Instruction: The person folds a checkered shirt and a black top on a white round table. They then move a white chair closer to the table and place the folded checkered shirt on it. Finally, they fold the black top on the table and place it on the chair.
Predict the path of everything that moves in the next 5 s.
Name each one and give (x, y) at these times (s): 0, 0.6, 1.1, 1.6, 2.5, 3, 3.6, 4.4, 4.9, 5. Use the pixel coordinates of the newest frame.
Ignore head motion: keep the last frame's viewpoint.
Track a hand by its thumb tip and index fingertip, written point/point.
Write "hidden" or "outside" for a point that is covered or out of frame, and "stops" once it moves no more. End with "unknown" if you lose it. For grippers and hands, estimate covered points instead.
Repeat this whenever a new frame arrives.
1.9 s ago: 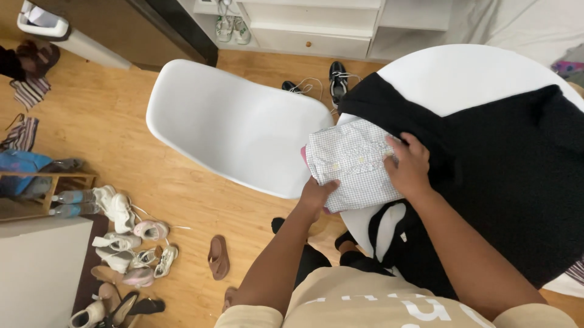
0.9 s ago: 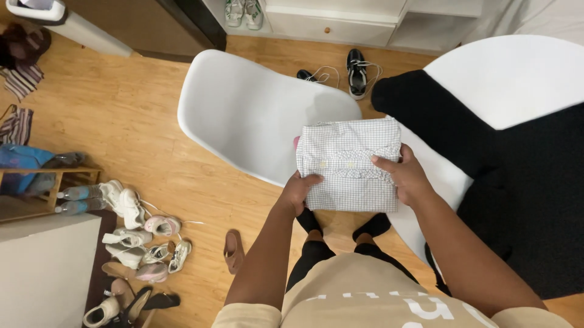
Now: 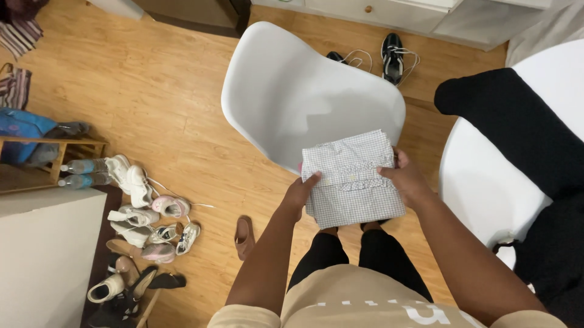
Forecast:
folded checkered shirt and pink garment stack: (352, 179) (331, 148) (342, 132) (341, 128) (339, 135) stops
black long-sleeved top: (552, 219) (552, 219) (552, 219) (552, 219) (552, 219) (552, 219) outside outside outside outside
left hand: (319, 173)/(314, 179) (313, 174)/(313, 176) (325, 159)/(322, 137) (330, 161)/(324, 140) (408, 190)/(428, 157) (490, 231)/(530, 196) outside (570, 277)/(582, 240) (569, 258)/(581, 225) outside
right hand: (376, 168)/(384, 148) (351, 136)/(354, 105) (342, 157)/(355, 132) (340, 154)/(352, 126) (409, 189)/(439, 158) (507, 227)/(551, 202) outside (578, 277)/outside (582, 273)/outside outside

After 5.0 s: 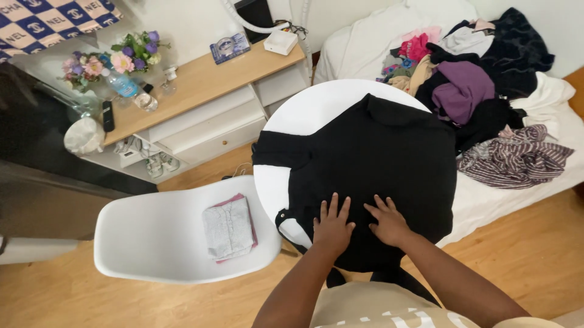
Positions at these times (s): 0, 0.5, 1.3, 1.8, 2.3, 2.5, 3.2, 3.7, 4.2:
black long-sleeved top: (370, 173) (366, 178) (355, 176) (357, 169) (357, 170) (356, 170) (352, 172) (355, 173) (354, 183)
left hand: (354, 224)/(348, 197) (349, 212)/(335, 191) (325, 201)/(306, 187) (317, 231)/(301, 225) (334, 245)/(326, 257) (342, 252)/(337, 259) (327, 267)/(324, 272) (367, 234)/(345, 215) (380, 208)/(352, 184)
right hand: (370, 228)/(365, 204) (390, 208)/(391, 187) (390, 176)/(387, 159) (371, 197)/(358, 185) (375, 227)/(367, 206) (379, 231)/(370, 209) (391, 237)/(383, 215) (400, 236)/(386, 216) (392, 202)/(380, 194)

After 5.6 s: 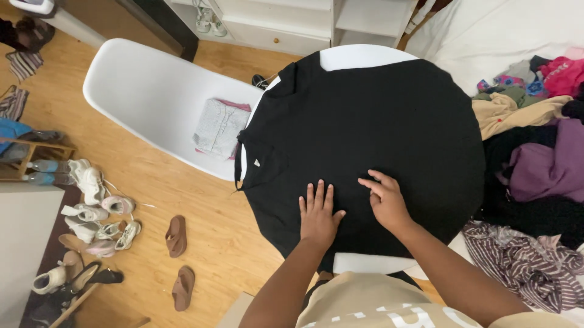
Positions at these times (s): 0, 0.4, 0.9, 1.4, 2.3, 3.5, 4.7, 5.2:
black long-sleeved top: (360, 159) (365, 168) (364, 173) (365, 168) (371, 167) stops
left hand: (343, 212)/(331, 185) (313, 233)/(308, 209) (290, 237)/(272, 217) (273, 222)/(268, 217) (328, 232)/(324, 229) (300, 224)/(299, 224) (305, 230)/(298, 229) (301, 229)/(298, 229)
right hand: (373, 194)/(360, 181) (381, 224)/(376, 204) (375, 236)/(381, 214) (373, 233)/(380, 209) (405, 247)/(396, 240) (447, 222)/(455, 219) (439, 233)/(431, 214) (434, 234)/(429, 216)

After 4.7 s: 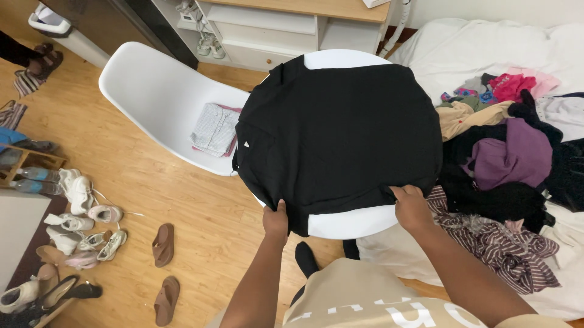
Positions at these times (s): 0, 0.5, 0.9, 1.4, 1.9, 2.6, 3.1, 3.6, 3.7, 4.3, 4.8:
black long-sleeved top: (339, 139) (340, 140) (341, 140) (341, 142) (344, 151) (343, 151) (337, 148) (327, 142) (327, 138) (329, 135) (331, 128)
left hand: (281, 201)/(275, 204) (277, 199)/(275, 204) (274, 201)/(276, 206) (256, 202)/(258, 206) (264, 208)/(247, 200) (254, 194)/(254, 188) (258, 180)/(262, 177) (263, 156)/(248, 151) (265, 156)/(248, 152) (260, 167)/(253, 167) (277, 137)/(261, 125)
right hand: (400, 202)/(393, 187) (395, 201)/(390, 186) (408, 204)/(395, 191) (413, 202)/(404, 196) (421, 211)/(413, 207) (426, 185)/(417, 180) (434, 173)/(427, 170) (405, 175)/(416, 151) (387, 175)/(387, 152) (395, 167)/(394, 160) (374, 166)/(385, 148)

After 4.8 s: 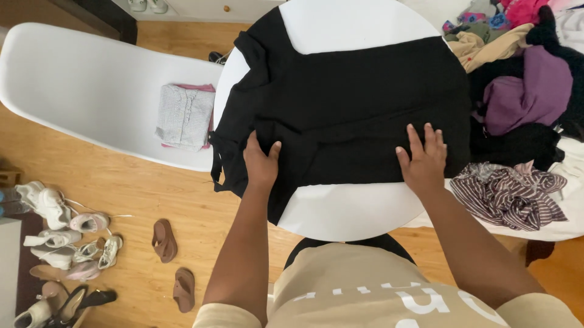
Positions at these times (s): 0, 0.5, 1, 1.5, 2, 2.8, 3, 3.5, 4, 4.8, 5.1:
black long-sleeved top: (341, 117) (342, 119) (338, 124) (336, 125) (342, 122) (342, 133) (344, 132) (342, 136) (339, 133) (344, 130) (341, 126)
left hand: (278, 142)/(254, 130) (261, 150)/(241, 141) (277, 164)/(269, 164) (293, 154)/(293, 163) (293, 156)/(292, 163) (290, 153)/(292, 161) (289, 152)/(293, 160) (291, 170)/(289, 167) (291, 172)/(280, 169) (283, 159)/(280, 159) (271, 146)/(258, 138)
right hand: (398, 151)/(409, 128) (400, 151)/(413, 126) (362, 167)/(356, 156) (294, 183)/(307, 177) (312, 182)/(312, 172) (408, 176)/(404, 176) (426, 156)/(420, 157) (353, 183)/(357, 175) (413, 165)/(413, 143) (448, 144)/(450, 136) (429, 134)/(456, 114)

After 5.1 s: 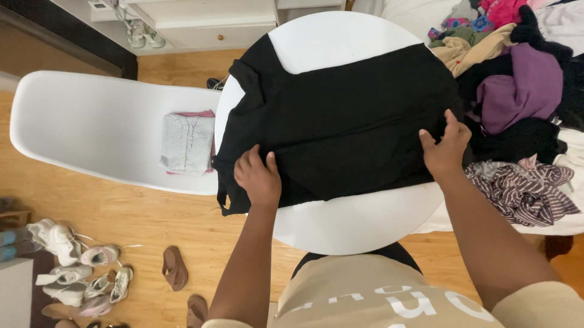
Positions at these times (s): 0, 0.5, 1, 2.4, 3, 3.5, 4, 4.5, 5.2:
black long-sleeved top: (338, 131) (342, 132) (342, 133) (336, 152) (337, 150) (339, 148) (333, 144) stops
left hand: (272, 155)/(259, 149) (278, 182)/(276, 177) (287, 190)/(284, 183) (322, 186)/(319, 164) (307, 177)/(299, 158) (309, 175)/(301, 156) (276, 141)/(267, 124) (257, 104)/(229, 105) (246, 100)/(246, 97)
right hand: (424, 134)/(448, 113) (440, 159)/(440, 155) (441, 168)/(450, 161) (343, 184)/(337, 165) (393, 161)/(404, 141) (395, 161)/(405, 140) (425, 127)/(432, 107) (409, 92)/(431, 70) (414, 94)/(417, 89)

